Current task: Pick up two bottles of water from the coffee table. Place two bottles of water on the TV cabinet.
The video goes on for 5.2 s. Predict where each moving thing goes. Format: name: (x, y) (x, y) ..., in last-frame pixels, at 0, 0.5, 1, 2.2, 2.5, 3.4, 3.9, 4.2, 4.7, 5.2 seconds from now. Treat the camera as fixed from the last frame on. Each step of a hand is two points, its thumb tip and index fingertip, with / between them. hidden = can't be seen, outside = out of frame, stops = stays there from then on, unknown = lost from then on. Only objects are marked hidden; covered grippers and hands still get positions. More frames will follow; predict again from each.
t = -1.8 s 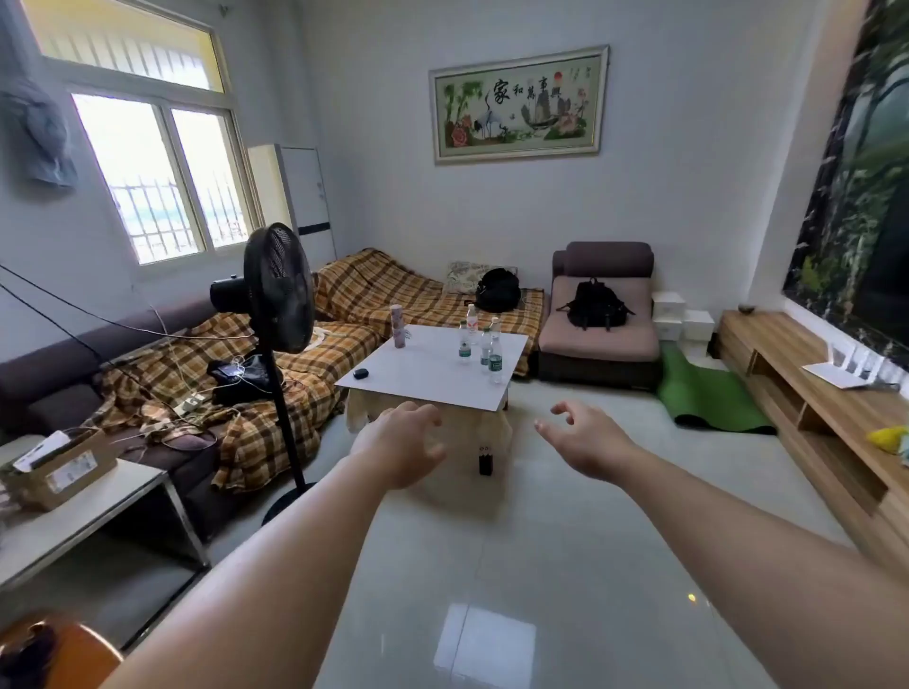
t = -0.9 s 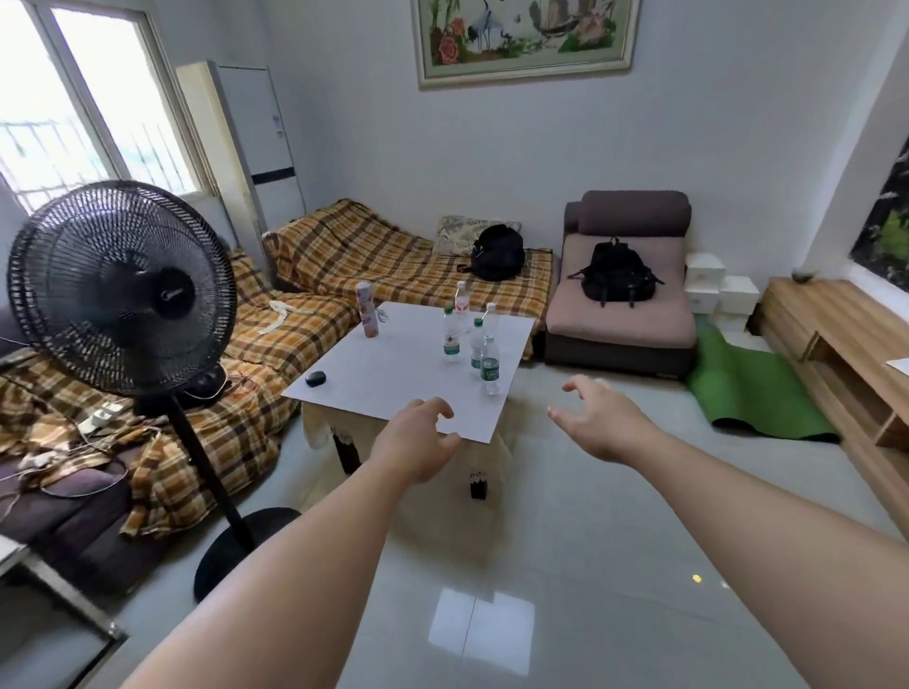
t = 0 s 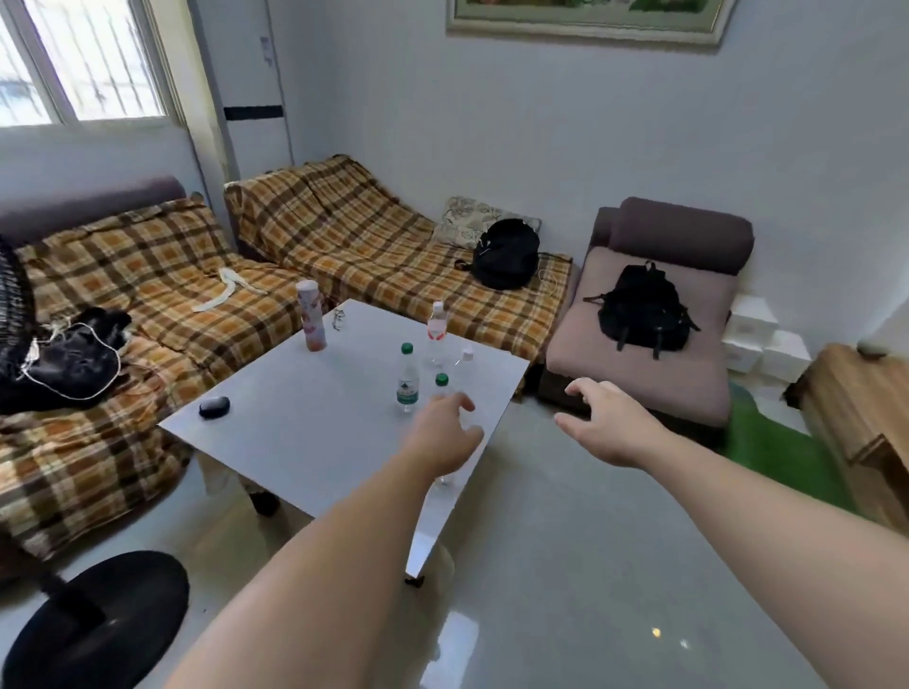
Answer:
green-capped water bottle: (408, 381) (408, 381) hidden (408, 393) (407, 383) (523, 296) (686, 308) (823, 352) outside outside
red-label water bottle: (438, 328) (438, 328) (438, 328) (435, 331) (439, 334) (559, 286) (741, 315) (893, 385) outside outside
left hand: (476, 425)/(472, 408) (449, 342)/(444, 333) (463, 308)/(455, 302) (409, 355)/(402, 357) (405, 341)/(404, 342) (537, 262)/(533, 260) (710, 276)/(710, 272) (849, 316)/(852, 312) outside outside
right hand: (556, 410)/(566, 384) (498, 324)/(506, 311) (503, 296)/(503, 290) (438, 311)/(431, 306) (447, 311)/(442, 313) (561, 261)/(565, 257) (752, 287)/(756, 285) outside outside outside

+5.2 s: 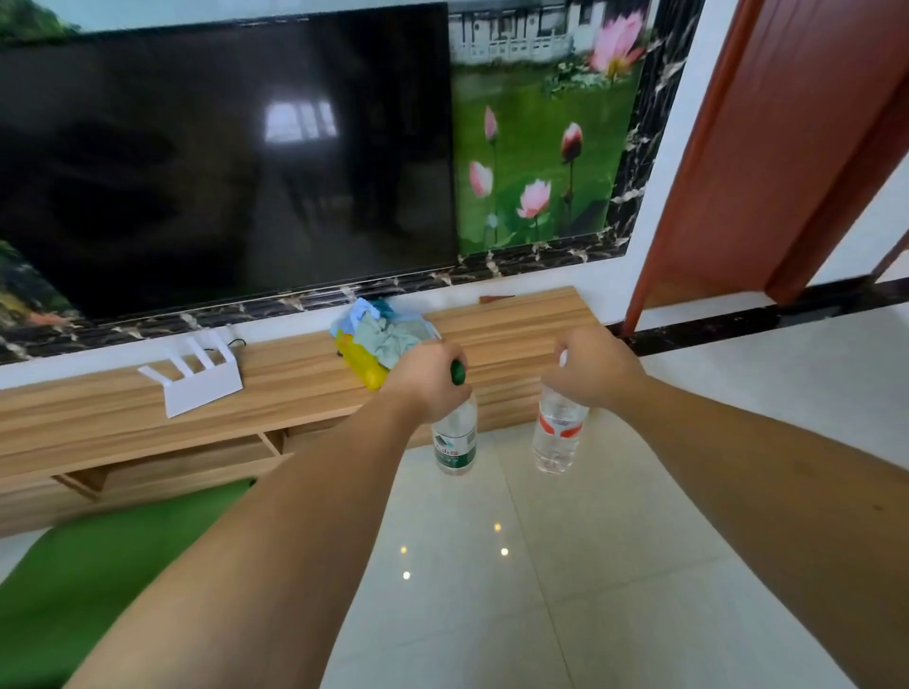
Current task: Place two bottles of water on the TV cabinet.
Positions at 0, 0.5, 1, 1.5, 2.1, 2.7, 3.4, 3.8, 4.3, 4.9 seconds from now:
green-capped water bottle: (454, 426) (511, 345) (507, 274) (530, 248) (550, 249) (539, 274) (529, 293) (529, 293) (529, 293) hidden
red-label water bottle: (560, 423) (597, 352) (567, 274) (587, 251) (595, 247) (567, 273) (561, 283) (561, 283) (561, 283) hidden
left hand: (465, 385)/(463, 369) (522, 300)/(520, 290) (518, 237)/(515, 232) (545, 214)/(542, 211) (556, 218)/(555, 216) (540, 255)/(540, 251) (536, 250)/(529, 244) (539, 207)/(526, 199) (554, 203)/(532, 191) (612, 366)/(565, 367)
right hand: (554, 373)/(563, 372) (592, 296)/(596, 295) (569, 233)/(575, 232) (585, 216)/(589, 212) (596, 216)/(593, 214) (568, 253)/(565, 251) (563, 240)/(557, 233) (562, 199)/(551, 190) (570, 188)/(548, 180) (589, 336)/(545, 343)

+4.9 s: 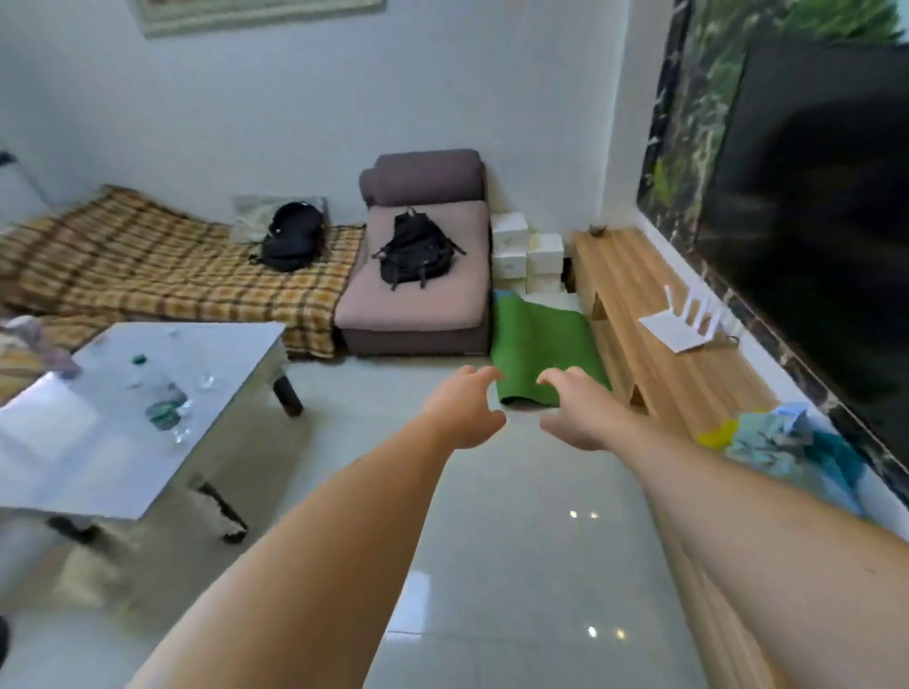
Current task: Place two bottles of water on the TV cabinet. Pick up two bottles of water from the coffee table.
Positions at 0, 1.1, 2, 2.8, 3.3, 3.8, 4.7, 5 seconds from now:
green-capped water bottle: (151, 381) (151, 381) (151, 381) (151, 381) (151, 381) (151, 381) (149, 368) (116, 356)
clear unlabeled bottle with white cap: (193, 361) (193, 361) (193, 361) (193, 361) (193, 361) (193, 361) (193, 352) (190, 343)
left hand: (497, 413)/(498, 371) outside outside (42, 354)/(39, 341) (54, 341)/(55, 333) (122, 339)/(122, 334) (125, 356)/(133, 356) (111, 338)/(116, 337)
right hand: (543, 414)/(538, 378) (65, 494)/(57, 456) (43, 407)/(35, 387) (86, 337)/(86, 326) (99, 327)/(102, 320) (160, 326)/(163, 320) (183, 329)/(182, 327) (175, 312)/(180, 311)

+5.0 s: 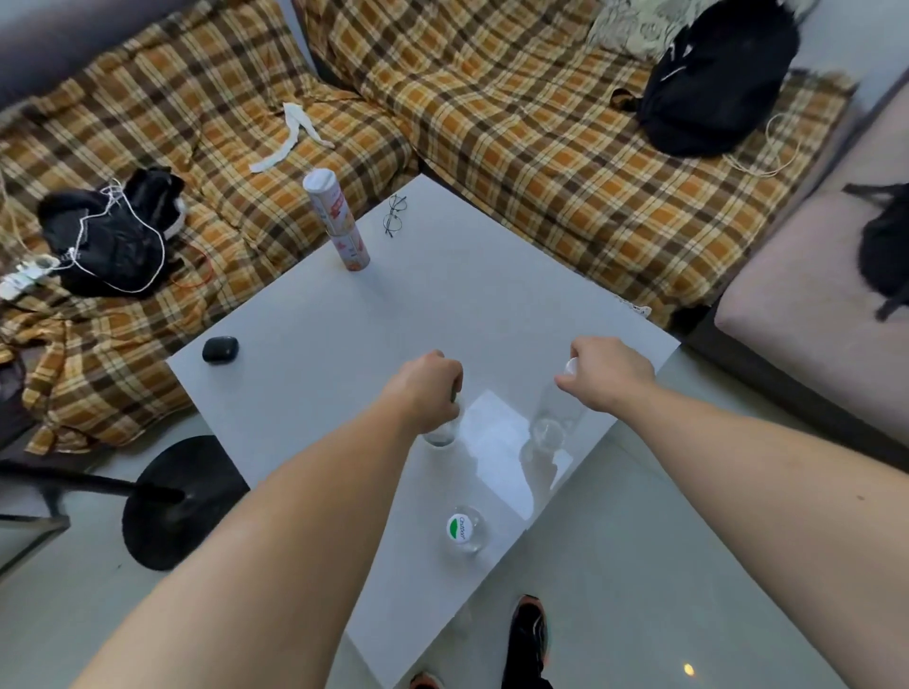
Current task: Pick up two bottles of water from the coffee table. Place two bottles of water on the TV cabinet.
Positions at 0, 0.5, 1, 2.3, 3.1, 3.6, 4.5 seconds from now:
green-capped water bottle: (442, 425) (453, 416) outside hidden hidden hidden hidden
clear unlabeled bottle with white cap: (555, 416) (643, 464) outside hidden hidden hidden hidden
left hand: (447, 397)/(454, 389) (475, 371)/(486, 352) outside unknown
right hand: (570, 369)/(579, 368) (667, 434)/(693, 441) outside unknown

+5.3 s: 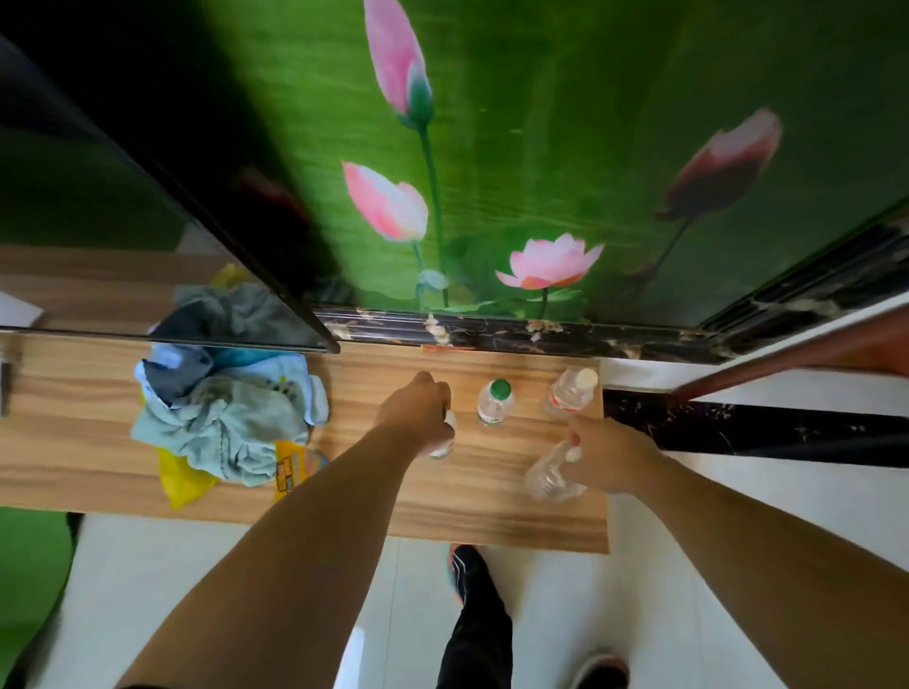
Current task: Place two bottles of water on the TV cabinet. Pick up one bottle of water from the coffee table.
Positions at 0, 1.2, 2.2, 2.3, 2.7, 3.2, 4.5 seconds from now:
green-capped water bottle: (443, 435) (459, 420) (457, 443) (457, 443) (457, 443) (457, 443) hidden
clear unlabeled bottle with white cap: (555, 473) (531, 439) (532, 438) (532, 438) (532, 438) (532, 438) hidden
left hand: (443, 428)/(444, 407) (464, 432)/(462, 408) (454, 473)/(442, 432) (459, 502)/(446, 456) outside outside unknown
right hand: (553, 466)/(565, 443) (539, 443)/(536, 422) (551, 472)/(543, 406) (571, 498)/(555, 432) outside/(697, 615) outside unknown

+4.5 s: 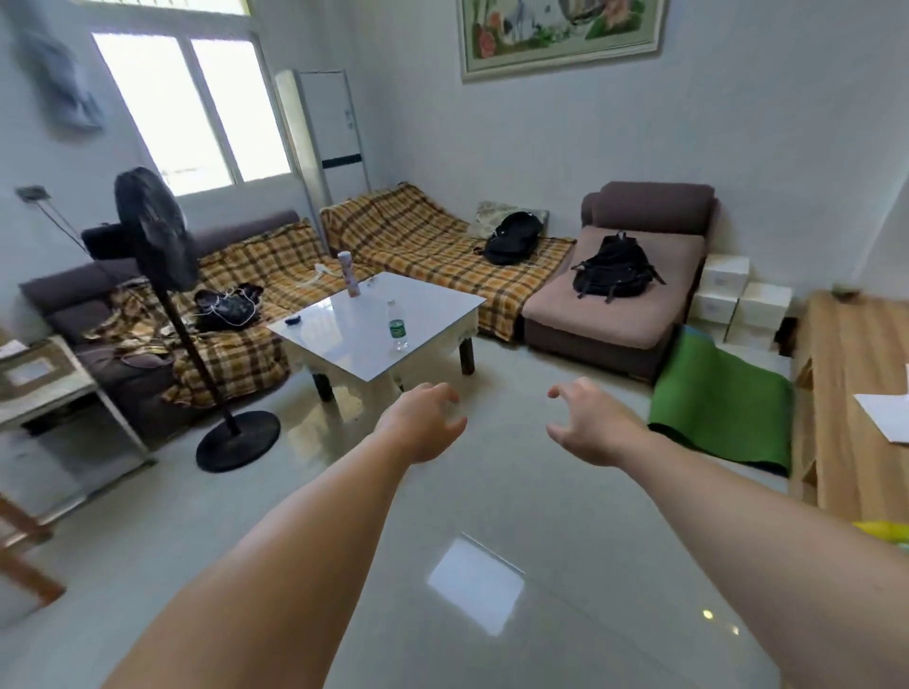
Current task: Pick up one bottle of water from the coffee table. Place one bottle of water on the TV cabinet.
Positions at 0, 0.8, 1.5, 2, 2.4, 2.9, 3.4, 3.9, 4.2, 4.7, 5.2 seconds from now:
green-label bottle with white and green cap: (398, 327) (398, 327) (398, 327) (398, 327) (398, 327) (398, 327) (393, 325) (382, 303) (390, 301) (394, 368) (337, 461)
left hand: (464, 414)/(455, 398) (319, 352)/(320, 353) (333, 310)/(336, 305) (341, 289)/(344, 285) (341, 274)/(343, 273) (359, 277)/(361, 276) (343, 290)/(346, 290) (354, 277)/(358, 276) (374, 273)/(382, 273) (393, 310)/(406, 311) (370, 359)/(388, 362)
right hand: (546, 421)/(549, 392) (407, 350)/(422, 352) (374, 307)/(381, 300) (370, 283)/(377, 277) (376, 281)/(383, 277) (389, 296)/(397, 295) (383, 305)/(387, 305) (374, 280)/(379, 281) (381, 277)/(384, 278) (379, 334)/(378, 341) (323, 413)/(312, 419)

